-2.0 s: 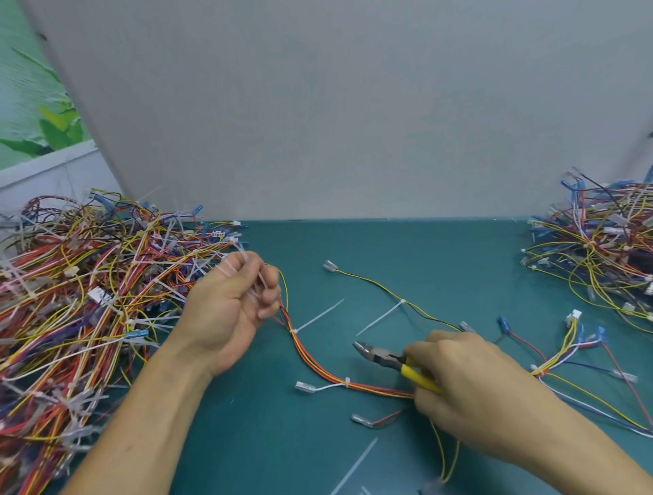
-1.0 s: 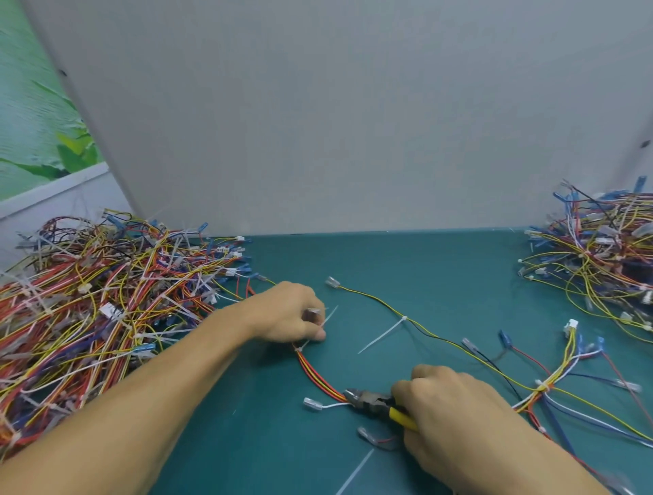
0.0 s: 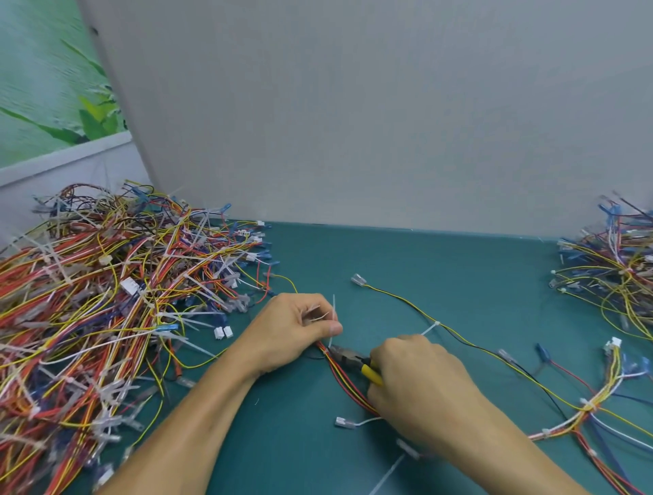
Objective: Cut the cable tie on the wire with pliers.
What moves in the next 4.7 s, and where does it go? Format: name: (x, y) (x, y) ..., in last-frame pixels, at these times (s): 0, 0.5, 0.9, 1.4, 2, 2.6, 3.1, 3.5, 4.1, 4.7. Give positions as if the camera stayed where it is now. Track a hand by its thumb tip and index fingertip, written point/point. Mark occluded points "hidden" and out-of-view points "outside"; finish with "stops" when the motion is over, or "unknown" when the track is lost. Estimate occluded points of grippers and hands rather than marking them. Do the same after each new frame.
yellow-handled cutting pliers: (365, 369) (362, 369) (360, 365) (360, 363) (443, 321) (462, 307) (451, 316) (492, 310) (471, 341) (473, 340)
multicolored wire harness: (362, 403) (360, 400) (362, 402) (363, 404) (433, 429) (443, 433) stops
bunch of white cable tie tails: (318, 315) (317, 315) (315, 315) (312, 311) (315, 269) (412, 304) (408, 318) (399, 305) (403, 308) (403, 308)
left hand: (339, 327)/(332, 330) (339, 326)/(331, 329) (338, 325)/(332, 328) (338, 321)/(331, 324) (325, 274)/(333, 276) (409, 325)/(426, 315) (431, 324)/(433, 330) (416, 320)/(417, 326) (423, 315)/(420, 325) (421, 315)/(418, 326)
right hand: (374, 366)/(387, 372) (381, 366)/(387, 376) (384, 366)/(373, 369) (389, 365)/(379, 368) (455, 321)/(455, 317) (451, 328)/(450, 325) (441, 343)/(434, 337) (506, 320)/(500, 320) (488, 344)/(487, 344) (496, 344)/(511, 349)

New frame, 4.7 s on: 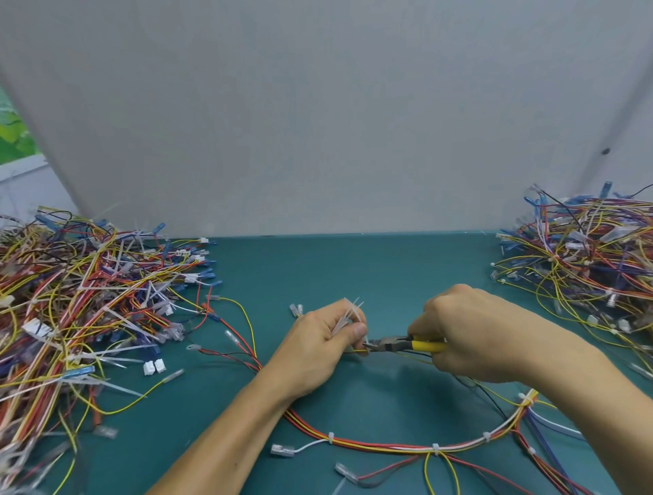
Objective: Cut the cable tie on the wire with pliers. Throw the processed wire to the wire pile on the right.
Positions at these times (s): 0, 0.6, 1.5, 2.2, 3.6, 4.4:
yellow-handled cutting pliers: (413, 345) (413, 347) (405, 357) (444, 419) (502, 330) outside
multicolored wire harness: (391, 448) (391, 447) (401, 445) (401, 445) (396, 397) (389, 339)
bunch of white cable tie tails: (345, 318) (347, 320) (342, 308) outside hidden hidden
left hand: (363, 324)/(361, 336) (364, 327)/(362, 340) (356, 318)/(355, 331) (395, 484)/(412, 494) (285, 355)/(269, 363) (295, 264)/(289, 248)
right hand: (436, 346)/(448, 351) (442, 347)/(443, 346) (422, 350)/(416, 350) (437, 439)/(445, 416) (508, 349)/(521, 343) (487, 236)/(495, 228)

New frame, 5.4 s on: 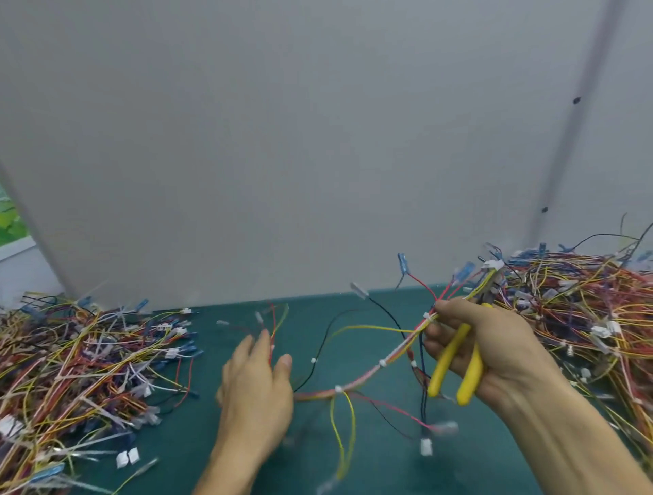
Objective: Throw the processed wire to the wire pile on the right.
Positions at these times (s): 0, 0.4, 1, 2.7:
yellow-handled cutting pliers: (467, 352) (427, 332) (376, 401) (488, 333)
multicolored wire harness: (352, 386) (368, 343) (310, 353) (367, 366)
left hand: (283, 353)/(280, 333) (377, 369)/(372, 342) (310, 346)/(305, 340) (291, 345)/(313, 341)
right hand: (428, 305)/(438, 302) (370, 329)/(387, 328) (337, 409)/(349, 395) (430, 287)/(416, 306)

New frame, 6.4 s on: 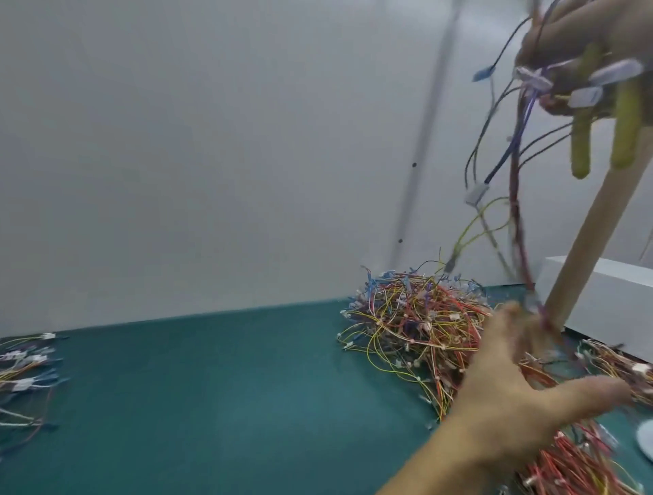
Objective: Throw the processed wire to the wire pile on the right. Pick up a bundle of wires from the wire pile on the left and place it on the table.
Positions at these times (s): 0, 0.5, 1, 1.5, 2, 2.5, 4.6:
yellow-handled cutting pliers: hidden hidden (407, 265) (344, 297) (267, 473) (268, 474) (309, 388)

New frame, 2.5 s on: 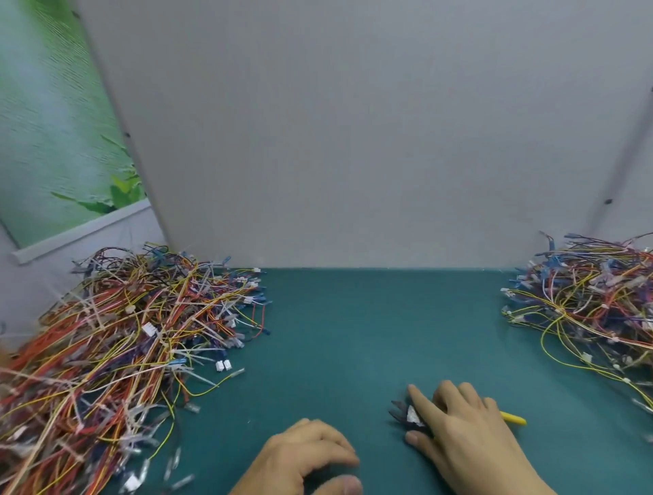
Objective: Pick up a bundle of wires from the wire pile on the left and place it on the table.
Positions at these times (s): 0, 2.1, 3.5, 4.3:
yellow-handled cutting pliers: (431, 416) (480, 348) (507, 367) (485, 373)
multicolored wire harness: hidden (311, 259) (402, 396) (377, 389)
left hand: (364, 479)/(364, 462) (355, 164)/(358, 174) (351, 363)/(346, 365) (383, 258)/(395, 264)
right hand: (404, 433)/(419, 404) (458, 357)/(462, 344) (513, 390)/(510, 385) (477, 393)/(479, 384)

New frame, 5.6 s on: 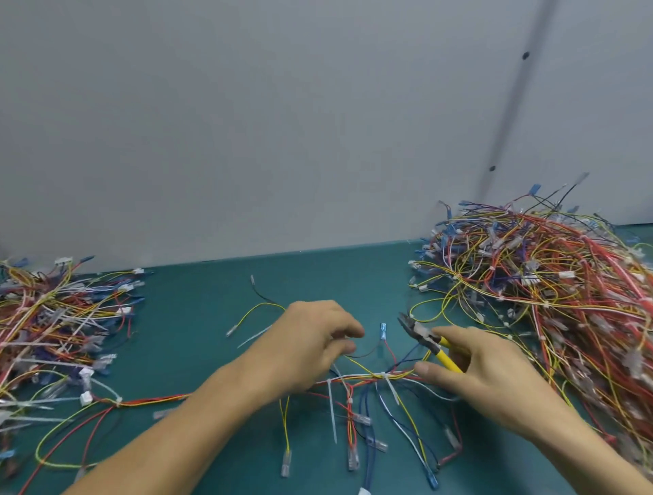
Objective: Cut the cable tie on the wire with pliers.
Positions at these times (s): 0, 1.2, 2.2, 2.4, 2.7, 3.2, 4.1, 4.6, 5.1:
yellow-handled cutting pliers: (439, 353) (425, 387) (450, 375) (461, 377) (472, 383) (454, 392) (443, 395) (432, 430) (432, 430)
multicolored wire harness: (316, 384) (317, 449) (307, 430) (332, 425) (371, 408) (375, 399) (363, 406) stops
left hand: (358, 338)/(365, 329) (237, 412)/(241, 423) (370, 353)/(381, 348) (409, 388)/(411, 363) (408, 373)/(407, 376) (400, 370)/(403, 368) (386, 362)/(390, 362) (374, 428)/(378, 415) (375, 416)/(382, 411)
right hand: (409, 365)/(419, 338) (418, 396)/(421, 385) (431, 389)/(423, 320) (457, 389)/(444, 333) (467, 388)/(488, 382) (460, 398)/(464, 381) (450, 395)/(462, 385) (438, 430)/(441, 416) (438, 433)/(447, 418)

